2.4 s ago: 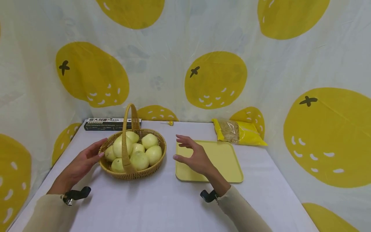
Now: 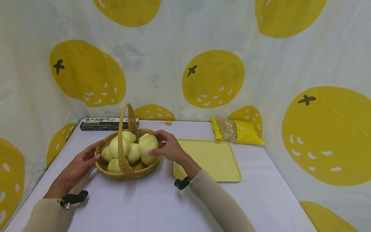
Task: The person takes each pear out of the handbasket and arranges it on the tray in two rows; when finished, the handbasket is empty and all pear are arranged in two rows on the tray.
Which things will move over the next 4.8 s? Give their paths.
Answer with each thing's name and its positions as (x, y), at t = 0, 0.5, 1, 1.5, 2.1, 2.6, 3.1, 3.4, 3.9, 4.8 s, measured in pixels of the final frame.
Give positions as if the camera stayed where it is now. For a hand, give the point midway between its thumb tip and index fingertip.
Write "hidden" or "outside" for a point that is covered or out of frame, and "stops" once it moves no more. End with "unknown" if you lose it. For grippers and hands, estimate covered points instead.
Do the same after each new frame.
pale yellow pear: (148, 146) (168, 137) (183, 138) (186, 143) (185, 145) (188, 145) stops
right hand: (151, 144) (173, 135) (188, 137) (191, 140) (191, 143) (194, 140) (192, 136) (182, 134) (161, 143) (151, 154)

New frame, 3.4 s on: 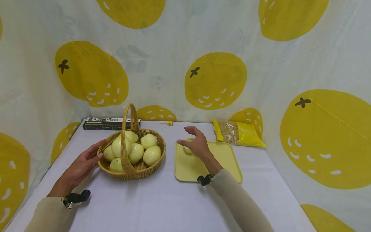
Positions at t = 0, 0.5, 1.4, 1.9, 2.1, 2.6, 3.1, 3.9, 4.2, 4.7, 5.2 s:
pale yellow pear: (152, 155) (152, 155) (151, 157) (150, 158) (150, 158) (152, 152) (164, 142) (192, 136) (204, 136) (211, 143) (206, 145)
right hand: (184, 135) (163, 143) (153, 154) (152, 156) (151, 157) (153, 151) (166, 141) (197, 133) (208, 134) (216, 140) (211, 143)

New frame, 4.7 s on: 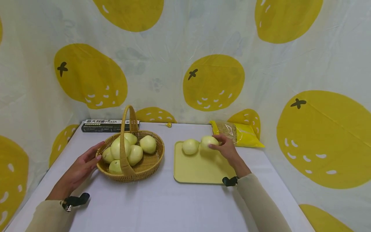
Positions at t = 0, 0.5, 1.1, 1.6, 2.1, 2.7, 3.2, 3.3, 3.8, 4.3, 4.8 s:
pale yellow pear: (209, 144) (204, 146) (201, 147) stops
right hand: (214, 141) (209, 144) (206, 145) (208, 142) (205, 137) (187, 131) (168, 132) (164, 133) (151, 139) (148, 143) (147, 146)

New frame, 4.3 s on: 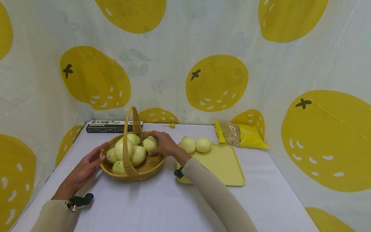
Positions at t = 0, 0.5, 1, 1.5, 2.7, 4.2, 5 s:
pale yellow pear: (151, 145) (150, 145) (150, 145) (149, 144) (166, 134) (211, 136) (221, 148)
right hand: (151, 144) (150, 147) (151, 146) (152, 145) (169, 135) (215, 136) (226, 146)

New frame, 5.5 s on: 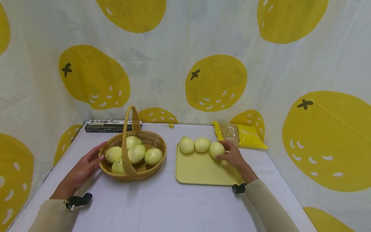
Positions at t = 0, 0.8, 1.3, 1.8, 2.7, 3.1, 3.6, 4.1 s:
right hand: (221, 150) (223, 143) (211, 135) (187, 134) (156, 149) (152, 154) (151, 159) (151, 158)

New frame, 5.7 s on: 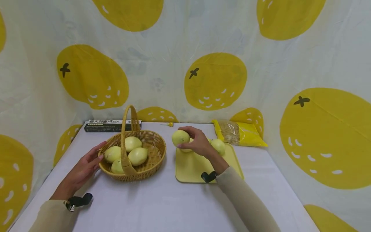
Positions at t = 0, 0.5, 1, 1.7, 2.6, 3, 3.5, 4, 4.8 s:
pale yellow pear: (181, 139) (199, 138) (216, 141) (232, 143) (231, 149) (230, 150) (230, 152) (231, 152) hidden
right hand: (182, 138) (200, 137) (218, 139) (234, 140) (234, 148) (233, 148) (233, 149) (233, 147) (212, 133)

